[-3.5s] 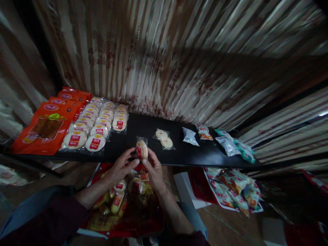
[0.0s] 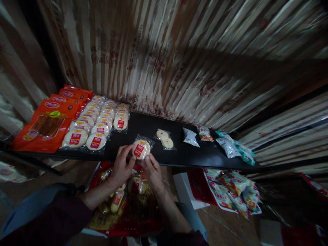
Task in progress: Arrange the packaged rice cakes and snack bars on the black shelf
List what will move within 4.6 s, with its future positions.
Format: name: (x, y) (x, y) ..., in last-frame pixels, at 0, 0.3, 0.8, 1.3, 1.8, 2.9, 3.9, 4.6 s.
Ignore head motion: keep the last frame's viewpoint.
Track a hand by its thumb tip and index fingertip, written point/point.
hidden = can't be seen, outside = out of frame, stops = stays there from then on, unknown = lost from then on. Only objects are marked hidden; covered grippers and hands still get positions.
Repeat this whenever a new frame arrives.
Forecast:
round white rice cake in clear wrapper with red label: (141, 149) (140, 149) (140, 149) (138, 150) (136, 148) (134, 145) (123, 132) (120, 127)
left hand: (134, 156)/(136, 146) (132, 156)/(134, 147) (132, 154)/(132, 146) (133, 151)/(133, 150) (130, 150)/(130, 149) (129, 148)/(126, 150) (118, 141)/(117, 135) (119, 143)/(121, 133)
right hand: (147, 156)/(142, 150) (147, 155)/(141, 151) (147, 155)/(142, 150) (146, 156)/(142, 150) (142, 158)/(140, 151) (139, 155)/(139, 148) (129, 138)/(130, 135) (127, 134)/(127, 131)

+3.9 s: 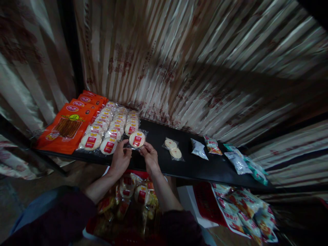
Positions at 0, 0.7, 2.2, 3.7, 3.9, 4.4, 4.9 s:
round white rice cake in clear wrapper with red label: (137, 139) (134, 135) stops
left hand: (131, 148)/(129, 141) (130, 150)/(132, 140) (130, 149)/(134, 141) (131, 149)/(135, 142) (131, 150)/(134, 144) (130, 156)/(135, 153) (130, 185)/(136, 186)
right hand: (141, 146)/(141, 143) (138, 142)/(138, 138) (138, 141)/(140, 135) (136, 136)/(138, 130) (139, 141)/(140, 135) (136, 154)/(133, 151) (134, 188)/(129, 184)

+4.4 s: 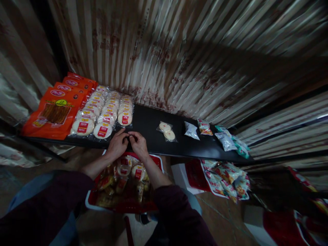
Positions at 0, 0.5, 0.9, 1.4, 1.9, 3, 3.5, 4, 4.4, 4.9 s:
round white rice cake in clear wrapper with red label: (124, 169) (124, 169) (124, 169) (126, 166) (127, 170) (149, 150) (144, 154) (143, 153) (154, 144) (147, 142)
left hand: (125, 139)/(130, 136) (126, 164)/(132, 164) (122, 166)/(126, 158) (123, 169)/(124, 159) (124, 171)/(129, 166) (144, 151)/(143, 143) (140, 143)/(138, 146) (137, 140)/(136, 143) (139, 144)/(142, 144) (144, 146)/(144, 140)
right hand: (132, 137)/(128, 134) (131, 167)/(126, 164) (132, 173)/(128, 170) (131, 170)/(131, 167) (135, 169)/(134, 167) (163, 147)/(156, 145) (149, 150)/(147, 149) (149, 150)/(146, 150) (159, 145)/(156, 145) (151, 151)/(149, 144)

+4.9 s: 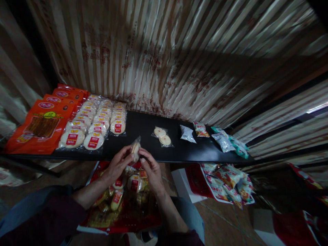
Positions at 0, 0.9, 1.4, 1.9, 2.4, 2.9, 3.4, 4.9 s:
round white rice cake in clear wrapper with red label: (136, 151) (140, 152) (143, 148) (138, 149) (130, 145) (128, 143) (123, 138) (119, 132)
left hand: (135, 155)/(136, 148) (135, 156)/(138, 148) (134, 157)/(137, 150) (129, 157)/(131, 151) (121, 152)/(123, 146) (119, 150)/(121, 144) (113, 146)/(117, 139) (116, 146)/(118, 135)
right hand: (143, 160)/(140, 152) (140, 162)/(142, 150) (150, 156)/(148, 149) (145, 155)/(142, 150) (135, 150)/(134, 146) (133, 149)/(133, 143) (127, 145)/(128, 140) (125, 138)/(124, 136)

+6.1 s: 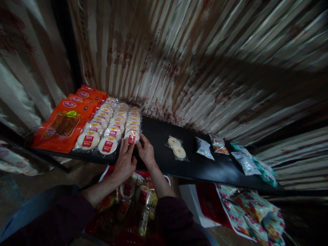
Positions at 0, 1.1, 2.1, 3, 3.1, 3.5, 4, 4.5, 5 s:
right hand: (138, 142)/(139, 134) (139, 132)/(139, 125) (134, 119)/(136, 116) (132, 113)/(132, 111) (132, 113)/(132, 112) (135, 114)/(135, 110) (134, 128)/(134, 122) stops

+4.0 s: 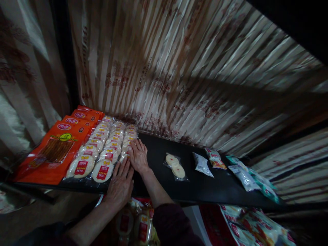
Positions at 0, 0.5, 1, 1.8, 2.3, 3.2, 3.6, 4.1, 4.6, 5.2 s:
round white rice cake in clear wrapper with red label: (125, 222) (125, 222) (125, 222) (125, 222) hidden hidden hidden hidden (123, 226) (128, 232)
left hand: (132, 180)/(134, 166) (131, 180)/(134, 166) (130, 180)/(134, 167) (131, 184)/(134, 170) (136, 231)/(141, 230) (121, 232)/(127, 215) (116, 239)/(128, 214) (117, 235)/(129, 214) (115, 225)/(126, 210) (128, 221)/(130, 203)
right hand: (130, 149)/(130, 142) (129, 146)/(129, 140) (129, 147)/(129, 140) (142, 163)/(141, 156) (146, 218)/(139, 208) (129, 238)/(124, 229) (130, 237)/(124, 222) (132, 231)/(126, 217) (136, 225)/(130, 210) (138, 222)/(135, 218)

